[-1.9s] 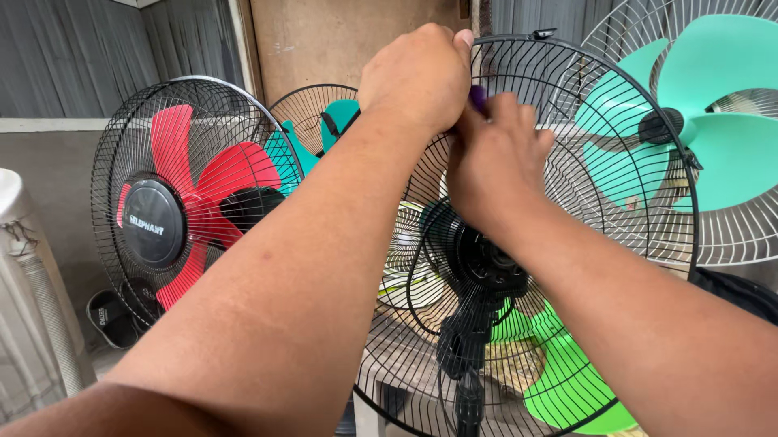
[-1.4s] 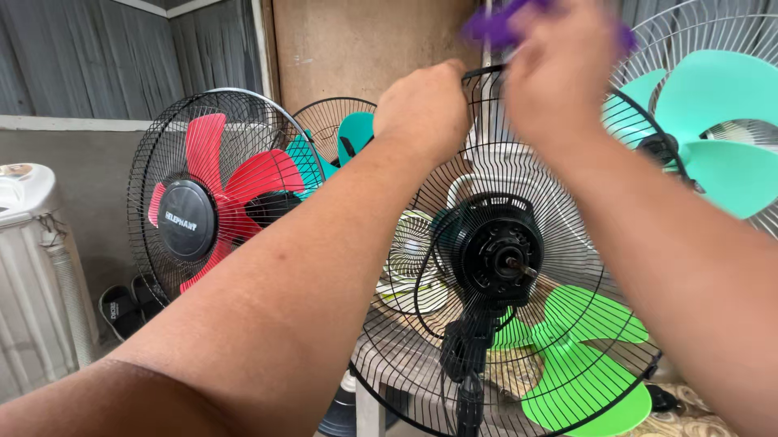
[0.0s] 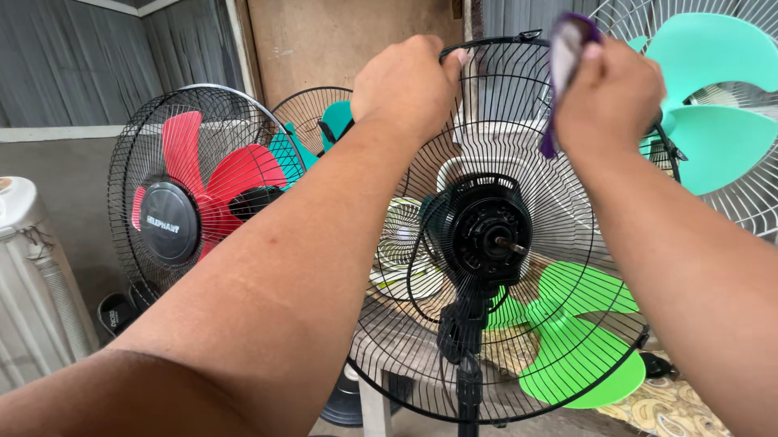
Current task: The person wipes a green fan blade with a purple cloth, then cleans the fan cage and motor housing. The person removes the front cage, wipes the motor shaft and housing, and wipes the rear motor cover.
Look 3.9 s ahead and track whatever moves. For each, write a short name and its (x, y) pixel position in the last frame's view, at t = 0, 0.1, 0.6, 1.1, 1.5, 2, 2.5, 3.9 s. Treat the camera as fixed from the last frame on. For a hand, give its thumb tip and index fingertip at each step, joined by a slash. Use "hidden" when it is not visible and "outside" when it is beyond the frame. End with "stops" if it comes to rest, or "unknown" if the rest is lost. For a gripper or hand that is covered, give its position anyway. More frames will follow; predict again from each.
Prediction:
purple cloth: (564, 67) (517, 69) (568, 84) (647, 179) (620, 177) (645, 202) (613, 310) (374, 327)
left hand: (460, 53)/(437, 73) (465, 51)/(441, 68) (465, 52)/(440, 70) (469, 55)/(442, 58) (460, 57)/(437, 63) (464, 52)/(440, 52) (470, 51)/(437, 62) (421, 93)/(421, 88)
right hand: (592, 58)/(586, 53) (552, 43)/(552, 53) (608, 75)/(609, 73) (679, 173)/(679, 159) (676, 156)/(667, 156) (676, 195)/(666, 203) (635, 306)/(633, 325) (329, 368)/(316, 361)

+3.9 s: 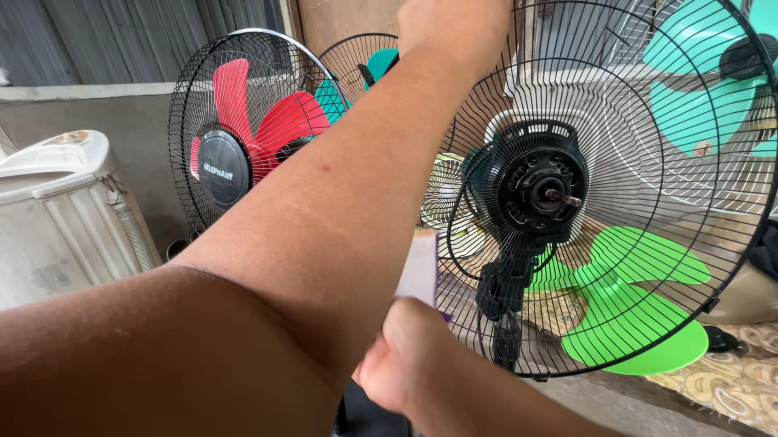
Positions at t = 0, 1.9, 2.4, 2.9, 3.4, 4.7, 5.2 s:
purple cloth: (419, 269) (578, 161) (528, 197) (601, 37) (569, 37) (404, 32) (496, 16)
right hand: (375, 304)/(362, 297) (576, 183)/(557, 161) (517, 224)/(535, 200) (612, 63)/(614, 47) (538, 86)/(537, 66) (448, 63)/(410, 36) outside

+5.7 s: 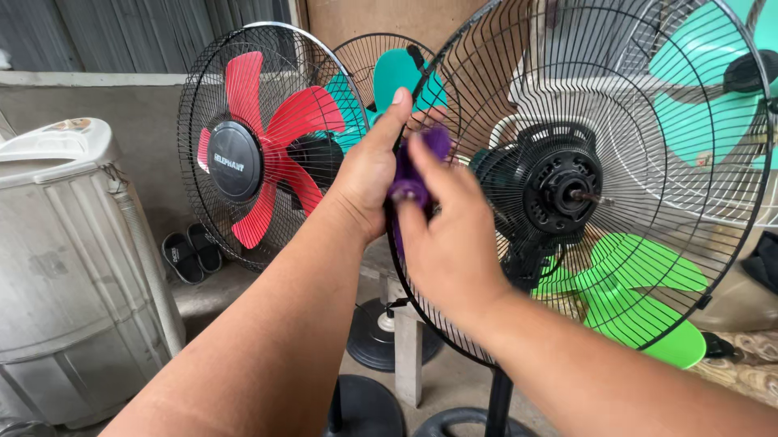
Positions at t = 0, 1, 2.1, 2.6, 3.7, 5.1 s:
purple cloth: (416, 170) (455, 322) (486, 336) (490, 205) (488, 137) (503, 281)
left hand: (401, 91)/(443, 116) (397, 90)/(430, 135) (385, 96)/(417, 146) (398, 92)/(422, 143) (407, 94)/(427, 146) (409, 86)/(427, 144)
right hand: (410, 204)/(412, 146) (458, 352)/(439, 301) (489, 361)/(470, 326) (489, 241)/(497, 180) (495, 185)/(506, 121) (521, 314)/(486, 262)

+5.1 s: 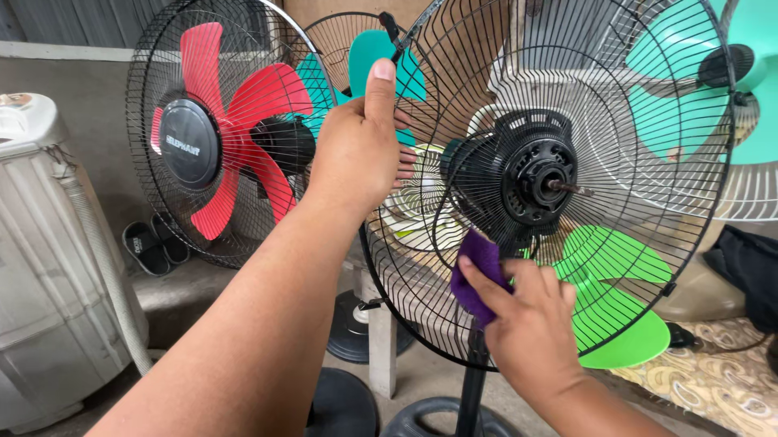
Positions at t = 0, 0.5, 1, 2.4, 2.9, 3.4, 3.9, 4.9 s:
purple cloth: (478, 273) (572, 211) (534, 216) (568, 281) (564, 285) (578, 282) (552, 263) (542, 252)
left hand: (383, 62)/(403, 128) (383, 64)/(401, 128) (387, 61)/(404, 128) (533, 225)/(529, 231) (542, 223)/(532, 229) (522, 213)/(519, 207) (540, 229)/(534, 237) (390, 88)/(385, 85)
right hand: (495, 307)/(462, 254) (553, 228)/(564, 196) (534, 204)/(525, 191) (588, 262)/(558, 218) (536, 259)/(538, 224) (561, 201)/(565, 214) (536, 196)/(557, 188) (548, 200)/(558, 201)

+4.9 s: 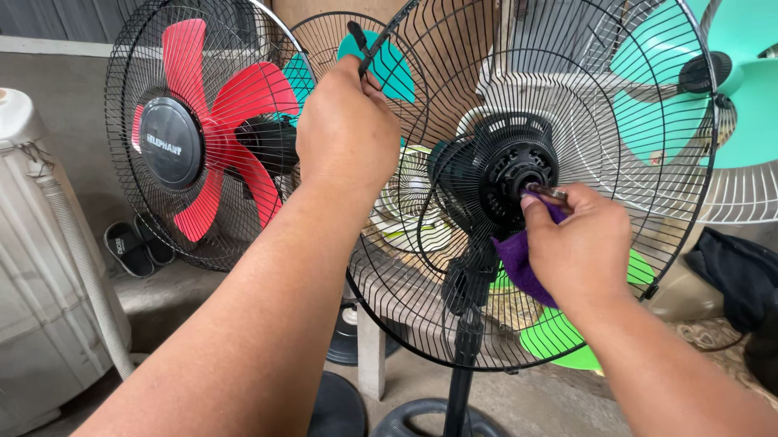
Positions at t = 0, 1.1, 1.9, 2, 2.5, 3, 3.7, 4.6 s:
purple cloth: (525, 252) (530, 254) (551, 244) (540, 256) (499, 255) (503, 242) (500, 254) (551, 235)
left hand: (369, 87)/(365, 84) (383, 96)/(379, 90) (386, 96)/(380, 86) (384, 97)/(379, 90) (383, 95)/(374, 84) (388, 94)/(379, 85) stops
right hand: (530, 200)/(541, 201) (532, 191)/(540, 201) (545, 199)/(555, 185) (540, 202)/(552, 195) (518, 193)/(529, 197) (519, 200)/(527, 194) (515, 224)/(527, 193) (566, 225)/(540, 201)

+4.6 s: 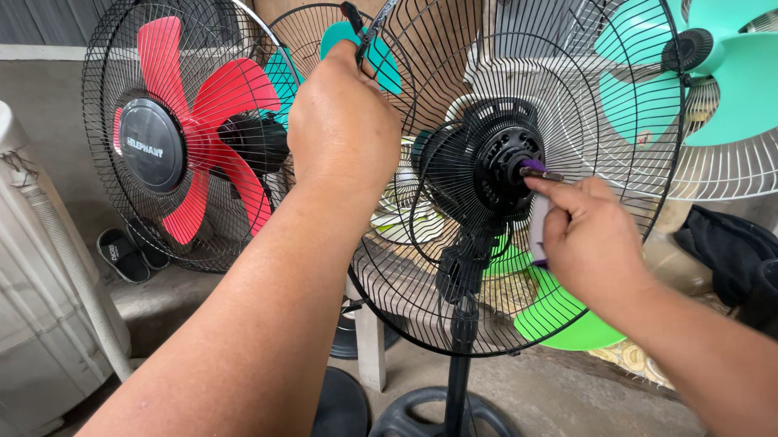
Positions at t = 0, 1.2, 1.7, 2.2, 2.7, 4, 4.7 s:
purple cloth: (539, 218) (490, 243) (532, 199) (565, 259) (556, 272) (522, 236) (519, 233)
right hand: (552, 207)/(526, 184) (514, 195)/(507, 178) (533, 193)/(511, 178) (578, 223)/(566, 241) (555, 221)/(539, 223) (515, 176)/(533, 175) (523, 175)/(546, 163)

